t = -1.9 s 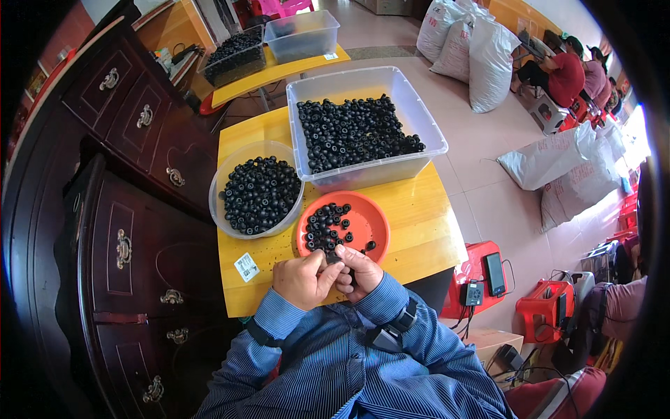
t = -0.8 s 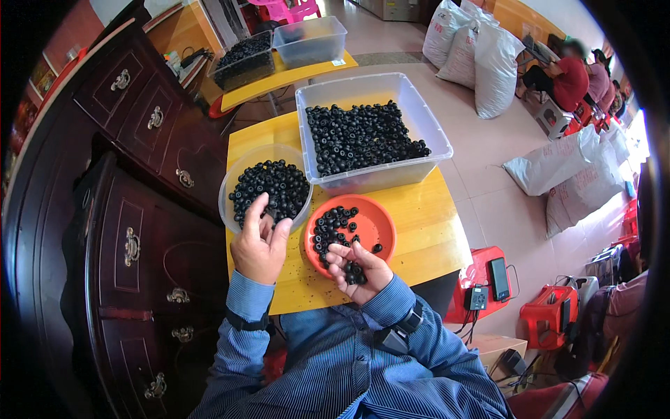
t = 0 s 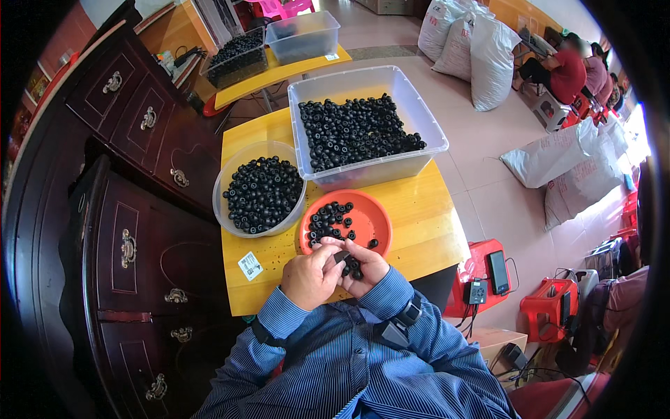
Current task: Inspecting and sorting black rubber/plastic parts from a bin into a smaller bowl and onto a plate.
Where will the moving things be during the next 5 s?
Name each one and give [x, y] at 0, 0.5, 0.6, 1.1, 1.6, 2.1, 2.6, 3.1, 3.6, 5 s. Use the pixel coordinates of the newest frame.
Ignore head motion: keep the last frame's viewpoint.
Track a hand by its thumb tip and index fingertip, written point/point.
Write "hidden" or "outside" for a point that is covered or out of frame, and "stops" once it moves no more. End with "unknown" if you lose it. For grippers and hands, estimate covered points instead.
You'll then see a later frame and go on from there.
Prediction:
small flat grey scraper: [341, 256] [332, 254] [326, 256] [331, 254] [331, 253] [332, 255] [325, 258] [326, 255] [328, 252] [332, 256]
left hand: [342, 265]/[340, 249] [336, 260]/[327, 253] [338, 259]/[323, 255] [346, 264]/[322, 262] [346, 264]/[323, 260] [343, 262]/[324, 264] [339, 260]/[326, 252] [335, 261]/[333, 249] [327, 253]/[323, 237] [335, 259]/[327, 255]
right hand: [349, 240]/[324, 240] [344, 248]/[333, 248] [346, 247]/[335, 248] [346, 247]/[336, 249] [343, 250]/[336, 252] [343, 250]/[336, 252] [346, 248]/[335, 250] [347, 247]/[338, 246] [344, 245]/[333, 247] [345, 247]/[330, 245]

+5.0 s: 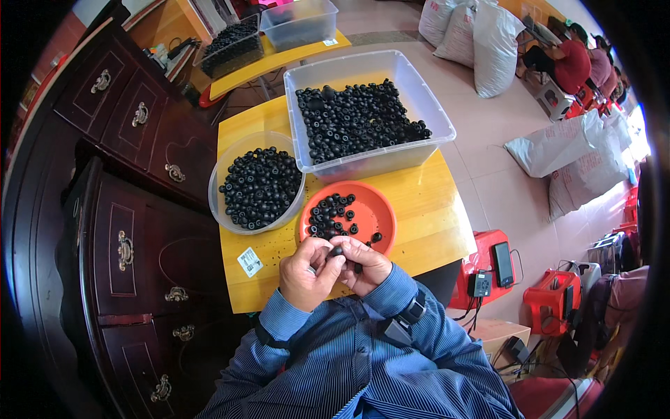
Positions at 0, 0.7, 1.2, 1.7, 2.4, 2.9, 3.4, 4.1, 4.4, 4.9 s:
small flat grey scraper: [334, 252] [333, 253] [332, 254] [335, 254] [337, 256] [336, 256] [333, 258] [344, 260] [347, 260] hidden
left hand: [338, 256]/[329, 252] [341, 261]/[335, 248] [347, 264]/[325, 259] [352, 265]/[325, 263] [351, 266]/[326, 268] [349, 266]/[326, 256] [343, 261]/[335, 246] [344, 266]/[343, 246] [345, 267]/[346, 249] [342, 258]/[342, 239]
right hand: [348, 242]/[332, 240] [348, 244]/[338, 249] [350, 239]/[341, 246] [346, 243]/[342, 250] [346, 245]/[343, 252] [347, 245]/[343, 252] [348, 242]/[341, 247] [360, 230]/[328, 238] [359, 231]/[324, 240] [348, 247]/[333, 243]

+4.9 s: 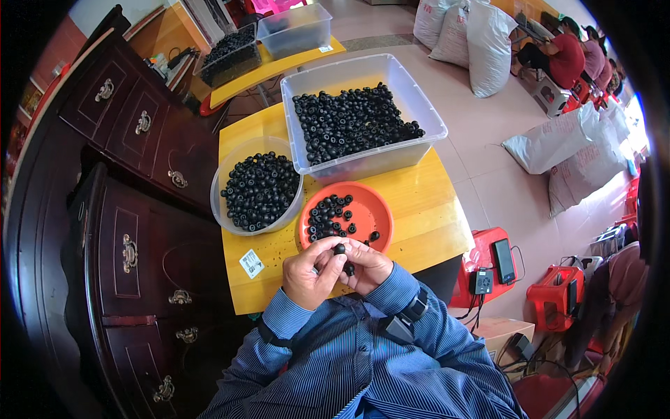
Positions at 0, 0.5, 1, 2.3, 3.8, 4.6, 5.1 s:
small flat grey scraper: hidden hidden hidden [330, 252] hidden [349, 262] [340, 253]
left hand: [341, 256]/[340, 237] [336, 254]/[338, 236] [335, 255]/[334, 238] [347, 264]/[320, 261] [341, 255]/[335, 241] [350, 269]/[348, 251] [341, 257]/[338, 238]
right hand: [346, 245]/[331, 242] [347, 241]/[333, 239] [346, 241]/[335, 240] [344, 249]/[335, 245] [347, 241]/[338, 240] [361, 226]/[333, 230] [345, 244]/[331, 242]

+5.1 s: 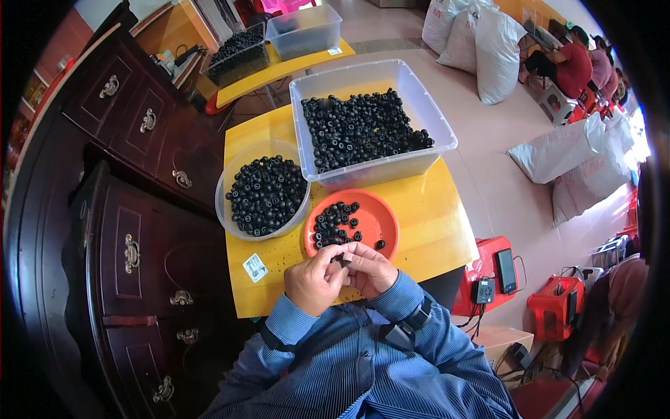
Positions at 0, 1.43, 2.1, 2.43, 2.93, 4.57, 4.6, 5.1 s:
small flat grey scraper: [344, 262] [340, 262] [342, 261] [331, 264] hidden hidden hidden hidden
left hand: [345, 265]/[343, 247] [355, 273]/[332, 269] [353, 272]/[333, 274] [344, 263]/[335, 250] [345, 264]/[346, 251] [313, 268]/[308, 258] [311, 267]/[307, 257] [302, 258]/[302, 250]

